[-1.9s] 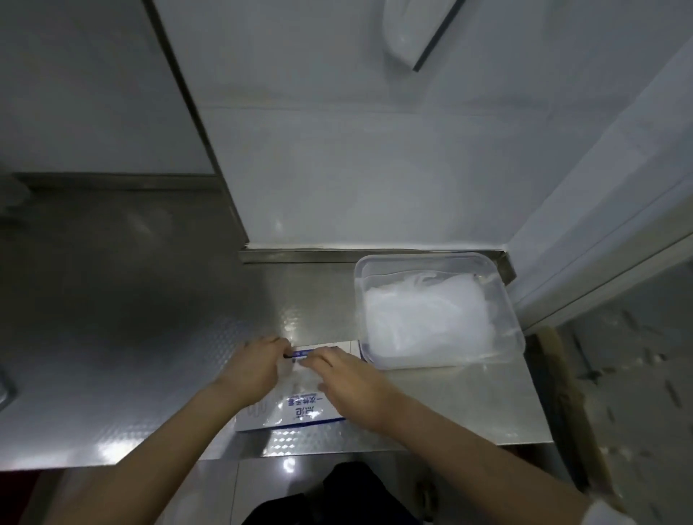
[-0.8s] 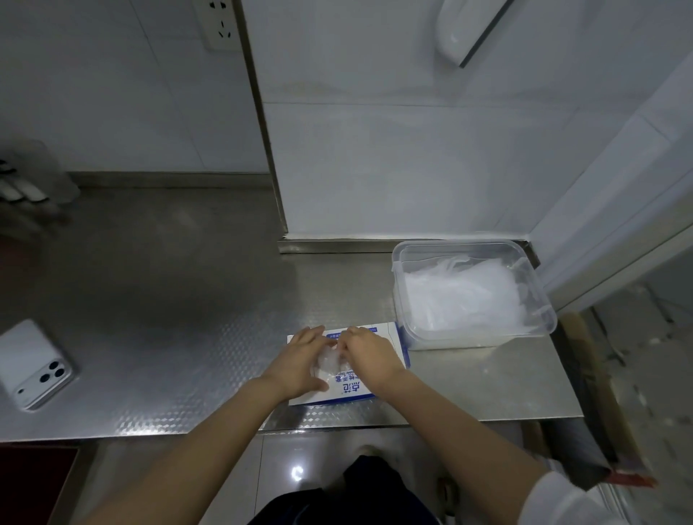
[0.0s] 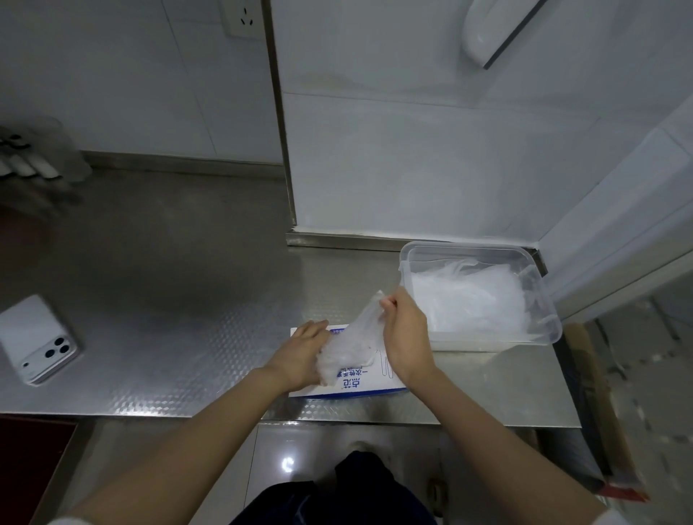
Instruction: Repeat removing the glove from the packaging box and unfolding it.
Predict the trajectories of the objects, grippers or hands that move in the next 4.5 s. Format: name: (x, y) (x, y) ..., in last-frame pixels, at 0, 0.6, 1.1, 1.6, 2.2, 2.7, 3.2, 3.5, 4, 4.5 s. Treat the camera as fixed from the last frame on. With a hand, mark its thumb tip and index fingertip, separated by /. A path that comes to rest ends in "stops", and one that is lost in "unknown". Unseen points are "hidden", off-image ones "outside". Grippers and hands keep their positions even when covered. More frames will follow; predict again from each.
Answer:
clear disposable plastic glove: (353, 340) (370, 322) (413, 303) (412, 285) (414, 301) (457, 324) (462, 319) (460, 310) (464, 290) (483, 289)
clear disposable plastic glove: hidden hidden hidden hidden (403, 353) (383, 333) (377, 329) (391, 339) stops
left hand: (333, 373)/(336, 325) (331, 376)/(337, 327) (393, 302)/(382, 260) (417, 267)/(410, 264) (388, 268)/(383, 270) (365, 348)/(380, 339) (382, 349)/(366, 360) (425, 301)/(414, 268) (452, 262)/(452, 274) (444, 235)/(444, 242)
right hand: (389, 297)/(385, 311) (405, 283)/(406, 281) (429, 276)/(432, 271) (407, 293)/(425, 272) (466, 266)/(452, 255) (479, 281)/(469, 280) (483, 283)/(472, 280) (475, 282)/(474, 286) (451, 323)/(467, 270) (515, 245)/(511, 262)

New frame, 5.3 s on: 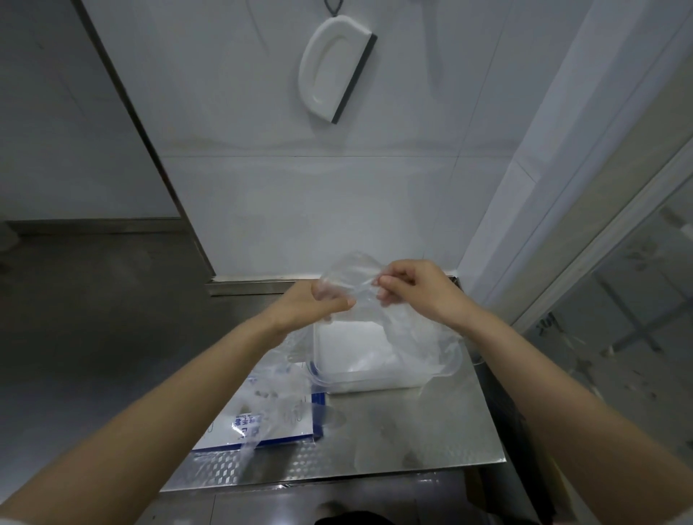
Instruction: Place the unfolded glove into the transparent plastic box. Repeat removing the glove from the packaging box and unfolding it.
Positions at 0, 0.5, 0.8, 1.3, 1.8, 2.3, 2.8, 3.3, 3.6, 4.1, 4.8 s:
clear disposable plastic glove: (384, 308) (385, 305) (388, 313) (388, 288) (371, 320) (371, 334) (377, 336) stops
clear disposable plastic glove: (276, 384) (276, 384) (276, 384) (276, 384) (276, 384) (276, 384) (276, 384) (276, 384) (276, 384) (261, 352) (300, 321)
left hand: (354, 304)/(353, 297) (352, 290)/(345, 245) (348, 271)/(355, 268) (344, 329)/(349, 325) (344, 320)/(344, 322) (347, 368)/(355, 327) (360, 333)/(362, 326) (264, 355)/(261, 331) (261, 355)/(242, 368) (276, 346)/(276, 325) (279, 334)/(270, 289)
right hand: (380, 278)/(373, 286) (403, 264)/(397, 270) (412, 285)/(407, 273) (420, 318)/(391, 301) (380, 316)/(379, 303) (383, 364)/(369, 334) (392, 332)/(371, 319) (286, 345)/(307, 314) (279, 344)/(288, 307) (281, 338)/(286, 348) (330, 298)/(336, 308)

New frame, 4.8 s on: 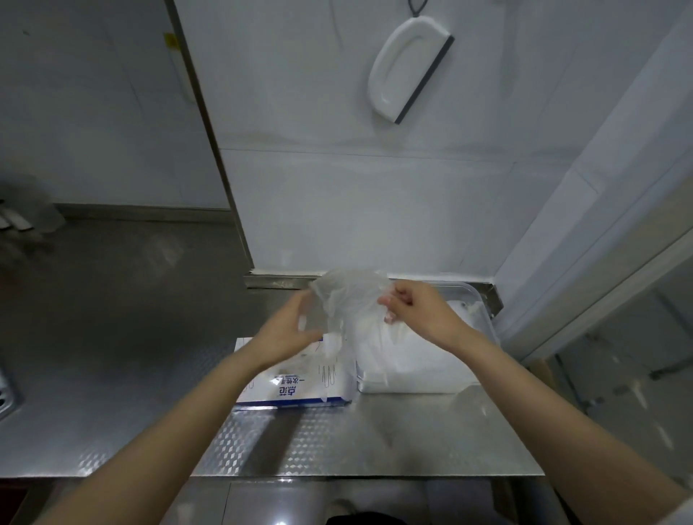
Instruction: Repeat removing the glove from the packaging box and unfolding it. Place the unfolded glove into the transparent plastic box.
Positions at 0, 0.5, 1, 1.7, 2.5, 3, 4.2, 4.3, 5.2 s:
clear disposable plastic glove: (352, 319) (382, 343) (439, 270) (414, 314) (411, 340) (418, 337) stops
clear disposable plastic glove: hidden (291, 343) (291, 343) (291, 343) (291, 343) (291, 343) (302, 333) (303, 329) (344, 292)
left hand: (326, 330)/(317, 285) (379, 310)/(374, 313) (393, 230)/(394, 230) (371, 333)/(376, 333) (376, 371)/(387, 331) (383, 308)/(397, 292) (280, 384)/(286, 344) (277, 382)/(287, 344) (344, 281)/(344, 286)
right hand: (380, 298)/(388, 308) (410, 349)/(407, 332) (469, 254)/(466, 252) (444, 346)/(415, 330) (418, 363)/(408, 329) (414, 314)/(404, 303) (331, 298)/(325, 303) (338, 291)/(329, 298) (336, 311)/(358, 280)

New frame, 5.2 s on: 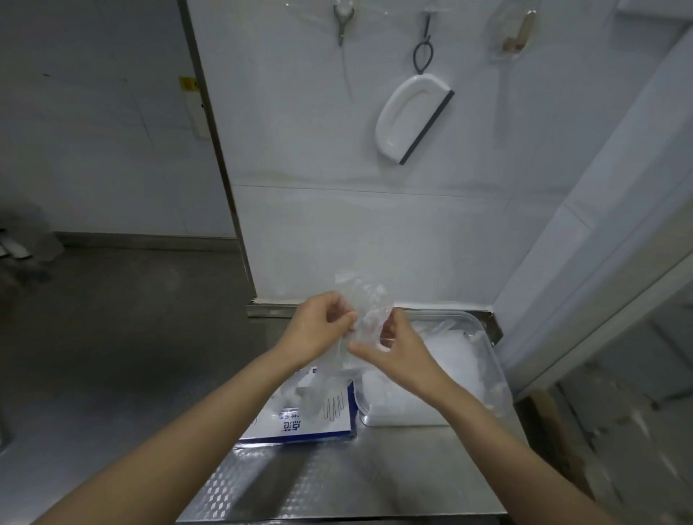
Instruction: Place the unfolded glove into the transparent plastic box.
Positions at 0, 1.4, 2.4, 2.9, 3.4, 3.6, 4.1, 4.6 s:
clear disposable plastic glove: (352, 325) (374, 370) (420, 344) (420, 360) (412, 371) (413, 372) (429, 370) (429, 370)
left hand: (352, 313)/(353, 319) (387, 322)/(389, 325) (391, 370)/(394, 370) (387, 353)/(398, 345) (384, 395)/(394, 360) (380, 401)/(394, 363) (343, 352)/(352, 329) (286, 415)/(282, 372)
right hand: (346, 344)/(366, 312) (394, 344)/(394, 321) (433, 366)/(419, 365) (430, 343)/(423, 339) (424, 395)/(413, 354) (427, 396)/(417, 357) (367, 358)/(354, 342) (297, 409)/(294, 383)

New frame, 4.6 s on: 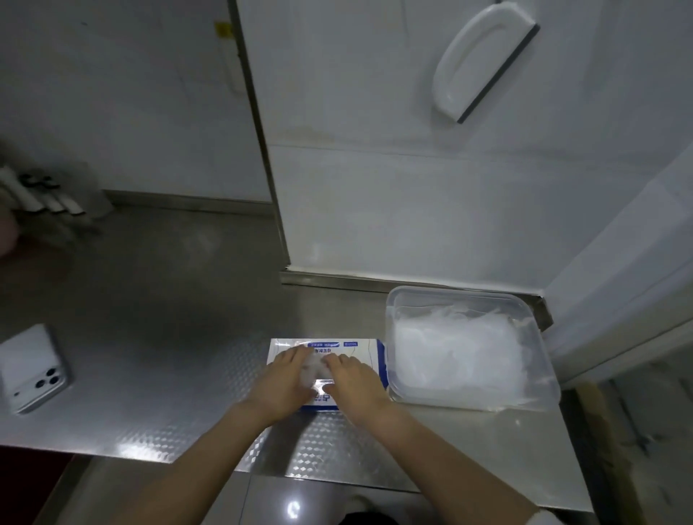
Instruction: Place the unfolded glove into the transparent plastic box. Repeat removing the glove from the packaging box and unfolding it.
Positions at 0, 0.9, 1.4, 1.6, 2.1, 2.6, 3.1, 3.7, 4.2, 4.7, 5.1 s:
white and blue glove packaging box: (326, 373) (325, 375) (326, 377) (326, 376) (328, 374) (327, 375) (326, 377) (321, 380) (326, 360) (327, 363) (333, 360)
clear disposable plastic glove: (316, 370) (317, 363) (318, 359) (325, 356) (329, 345) (328, 350) (332, 351) (341, 344) (346, 339) (371, 302) (422, 335)
left hand: (315, 384)/(312, 341) (317, 388)/(312, 340) (320, 390)/(309, 344) (319, 389)/(308, 339) (319, 387)/(311, 342) (318, 389)/(309, 341) (319, 389)/(310, 344) (352, 336)/(336, 319) (315, 371)/(341, 356) (335, 381)/(334, 365) (423, 313)/(410, 272)
right hand: (326, 379)/(324, 353) (337, 344)/(334, 342) (327, 336)/(330, 341) (350, 323)/(350, 331) (324, 375)/(309, 351) (357, 323)/(351, 327) (354, 319)/(350, 325) (346, 339)/(359, 328) (372, 308)/(376, 319) (421, 242)/(421, 253) (417, 287)/(421, 297)

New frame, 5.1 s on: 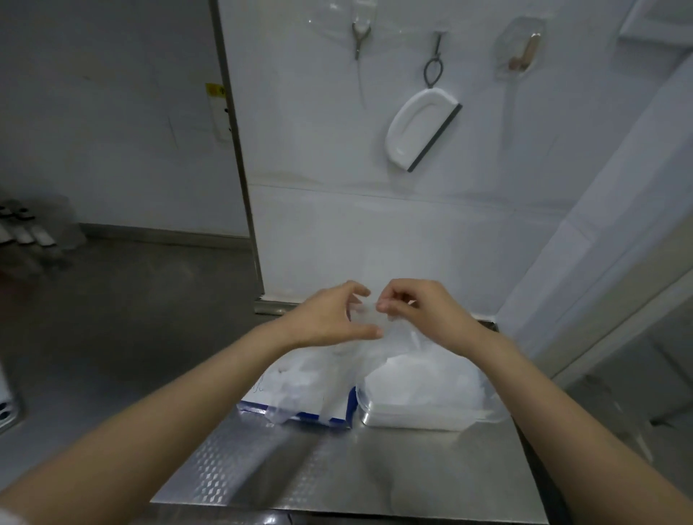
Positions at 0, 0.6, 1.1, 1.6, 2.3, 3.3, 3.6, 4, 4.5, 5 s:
white and blue glove packaging box: (303, 388) (303, 388) (303, 388) (303, 388) (303, 388) (303, 388) (303, 388) (300, 403) (305, 403) (306, 401)
clear disposable plastic glove: (379, 341) (399, 340) (419, 359) (463, 299) (430, 350) (424, 367) stops
clear disposable plastic glove: (301, 379) (301, 379) (301, 379) (301, 379) (301, 379) (301, 379) (301, 379) (303, 383) (328, 350) (336, 354)
left hand: (383, 328)/(373, 294) (367, 298)/(369, 300) (387, 325)/(388, 324) (409, 274)/(410, 274) (385, 332)/(395, 336) (394, 340)/(405, 324) (295, 350)/(299, 330) (281, 386)/(284, 383) (279, 408)/(287, 383) (354, 324)/(353, 312)
right hand: (378, 305)/(380, 313) (394, 324)/(402, 329) (419, 344)/(424, 336) (489, 280)/(480, 273) (421, 363)/(408, 349) (412, 347)/(407, 335) (310, 383)/(299, 353) (322, 398)/(309, 391) (371, 310)/(355, 315) (370, 305)/(370, 311)

